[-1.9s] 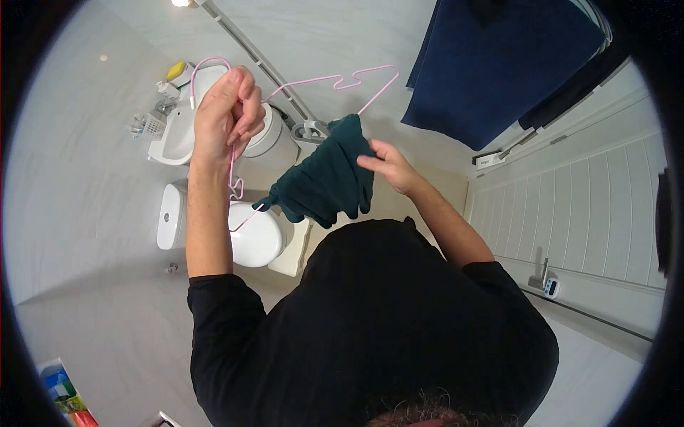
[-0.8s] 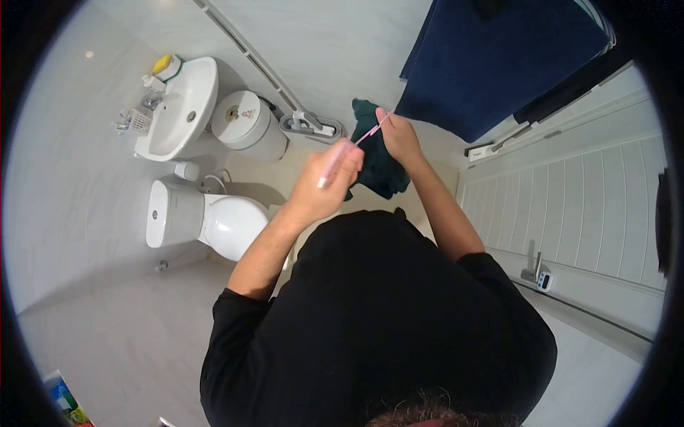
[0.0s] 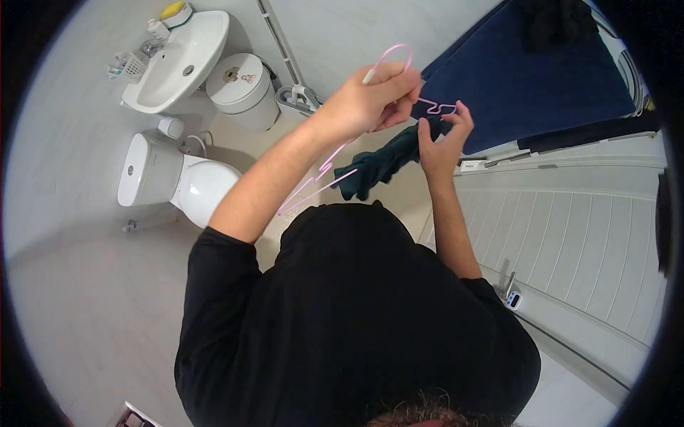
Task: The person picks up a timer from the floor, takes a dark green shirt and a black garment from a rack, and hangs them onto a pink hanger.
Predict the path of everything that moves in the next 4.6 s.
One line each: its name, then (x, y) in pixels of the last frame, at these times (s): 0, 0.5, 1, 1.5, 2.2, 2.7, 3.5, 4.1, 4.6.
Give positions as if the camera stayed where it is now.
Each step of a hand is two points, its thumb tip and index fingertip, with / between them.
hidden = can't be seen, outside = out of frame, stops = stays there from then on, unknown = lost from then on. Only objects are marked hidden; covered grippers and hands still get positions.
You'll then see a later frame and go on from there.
pink wire hanger: (411, 98) outside outside hidden outside outside outside outside outside
dark green shirt: (383, 163) (390, 127) (462, 82) (404, 130) (408, 86) (414, 106) (394, 96) (373, 104) (374, 129)
left hand: (417, 71)/(411, 102) outside outside (317, 18)/(326, 12) (352, 25)/(345, 25) (360, 83)/(368, 87) (323, 32)/(320, 38) (308, 50)/(309, 52) (315, 83)/(324, 74)
right hand: (422, 120)/(444, 113) (512, 42)/(499, 68) (588, 47)/(568, 63) (582, 40)/(564, 53) (512, 32)/(512, 52) (514, 34)/(514, 52) (490, 42)/(493, 64) (452, 47)/(452, 55) (451, 42)/(450, 46)

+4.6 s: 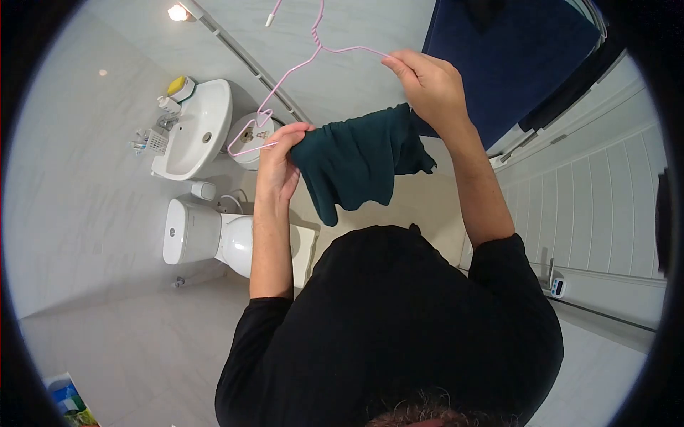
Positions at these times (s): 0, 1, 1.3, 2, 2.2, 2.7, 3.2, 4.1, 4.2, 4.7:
pink wire hanger: (321, 47) (253, 165) (251, 162) (240, 124) (235, 117) (330, 66) outside outside outside outside
dark green shirt: (356, 158) (352, 165) (356, 159) (353, 157) (354, 136) (390, 139) (392, 139) (326, 70) (319, 73) (331, 40)
left hand: (301, 133)/(306, 124) (293, 149)/(291, 157) (291, 150)/(287, 159) (280, 111)/(277, 120) (277, 100)/(274, 110) (356, 224)/(363, 218) (317, 137)/(322, 125) outside/(248, 4) outside/(247, 1) (244, 7)/(237, 7)
right hand: (388, 60)/(393, 63) (407, 118)/(403, 126) (414, 122)/(399, 129) (408, 130)/(380, 130) (423, 96)/(403, 101) (441, 72)/(429, 42) (453, 28)/(443, 31) outside/(412, 21) outside/(402, 12) outside

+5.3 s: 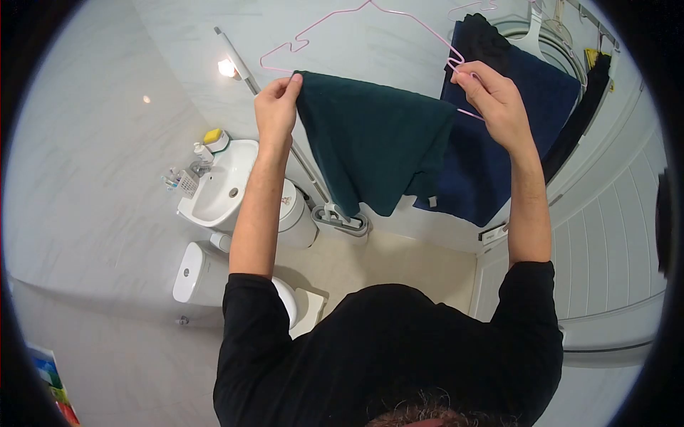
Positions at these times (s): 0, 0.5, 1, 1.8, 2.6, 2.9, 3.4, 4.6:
pink wire hanger: (370, 2) outside outside (351, 93) (336, 120) (330, 127) (349, 160) (276, 171)
dark green shirt: (374, 139) (373, 147) (366, 156) (366, 197) (347, 212) (341, 217) (364, 224) (371, 185)
left hand: (302, 77)/(302, 81) (285, 77)/(290, 80) (213, 78)/(247, 60) (352, 96)/(358, 104) (336, 124)/(344, 130) (329, 130)/(336, 137) (350, 165)/(355, 169) (320, 67)/(326, 75)
right hand: (461, 77)/(455, 80) (476, 70)/(466, 77) (474, 55)/(470, 56) (425, 148)/(429, 143) (386, 178)/(384, 175) (381, 185)/(376, 188) (396, 172)/(390, 174) (412, 187)/(409, 180)

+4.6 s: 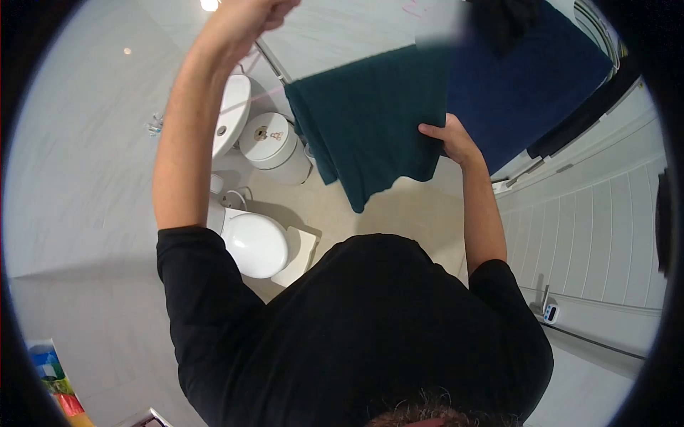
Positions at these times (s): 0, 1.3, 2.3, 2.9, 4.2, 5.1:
pink wire hanger: (254, 99) outside outside outside outside hidden
dark green shirt: (372, 117) (403, 119) (418, 130) (431, 141) (476, 79) (584, 153)
left hand: outside outside outside/(374, 5) outside (373, 35)/outside (487, 306)/(548, 251)
right hand: (419, 125)/(415, 117) (476, 64)/(471, 61) (500, 83)/(521, 75) (497, 54)/(498, 62) unknown

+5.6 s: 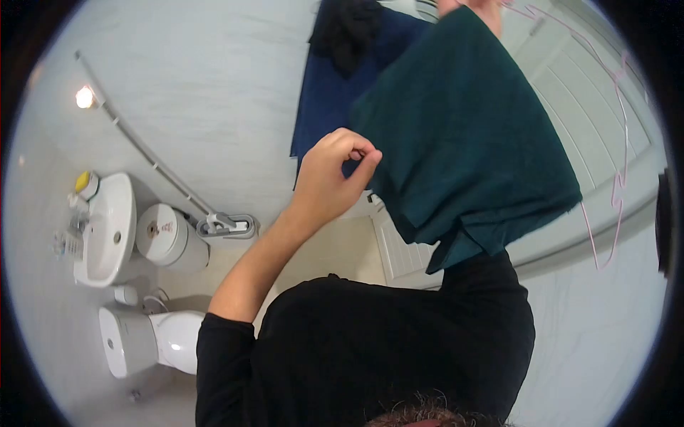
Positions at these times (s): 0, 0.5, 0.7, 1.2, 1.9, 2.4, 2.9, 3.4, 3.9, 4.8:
pink wire hanger: (617, 82) (597, 53) (585, 49) (454, 59) (303, 94) (280, 119) (207, 159) (187, 193) (183, 183) (242, 203)
dark green shirt: (465, 139) (447, 138) (444, 136) (394, 107) (382, 154) (336, 191) (270, 255) (244, 272) (257, 209) (274, 257)
black garment: (347, 30) (347, 30) (347, 30) (347, 30) (347, 30) (340, 27) (340, 8) (396, 88) (356, 132) (286, 209)
left hand: (375, 160)/(373, 152) (438, 223)/(433, 184) (445, 221)/(443, 187) (412, 224)/(398, 142) (316, 93)/(314, 74) (281, 119)/(290, 125) (221, 153)/(230, 161) (199, 192)/(208, 203) (189, 176)/(201, 185) (271, 209)/(255, 200)
right hand: outside outside/(462, 1) outside/(459, 3) (470, 5)/(448, 10) (397, 80)/(395, 87) outside outside (429, 34)/(429, 27) (371, 88)/(369, 88) (284, 160)/(279, 161)

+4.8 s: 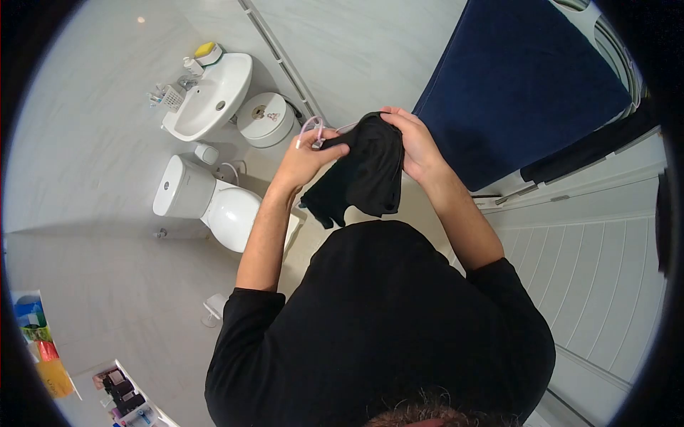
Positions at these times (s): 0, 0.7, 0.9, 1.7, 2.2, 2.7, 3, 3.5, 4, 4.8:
pink wire hanger: (324, 132) (289, 107) (278, 104) (282, 93) (359, 100) (348, 76) (358, 95) (335, 106) (339, 123) (344, 132)
dark green shirt: (325, 197) (321, 167) (326, 174) (320, 150) (340, 193) (345, 194) (342, 192) (348, 193) (340, 199) (338, 204)
black garment: (371, 160) (358, 126) (362, 125) (420, 150) (337, 162) (370, 163) (351, 157) (358, 163) (357, 177) (374, 168)
left hand: (347, 153)/(340, 136) (315, 111)/(305, 111) (305, 107)/(296, 109) (298, 91)/(303, 87) (368, 101)/(381, 96) (364, 81)/(379, 79) (371, 100)/(386, 99) (353, 108)/(367, 104) (353, 126)/(366, 121) (357, 135)/(369, 130)
right hand: (386, 113)/(381, 111) (433, 128)/(424, 120) (448, 114)/(441, 107) (466, 107)/(445, 109) (372, 104)/(350, 103) (390, 114)/(381, 110) (378, 123)/(384, 120) (391, 146)/(397, 134) (379, 164)/(376, 160) (397, 137)/(398, 130)

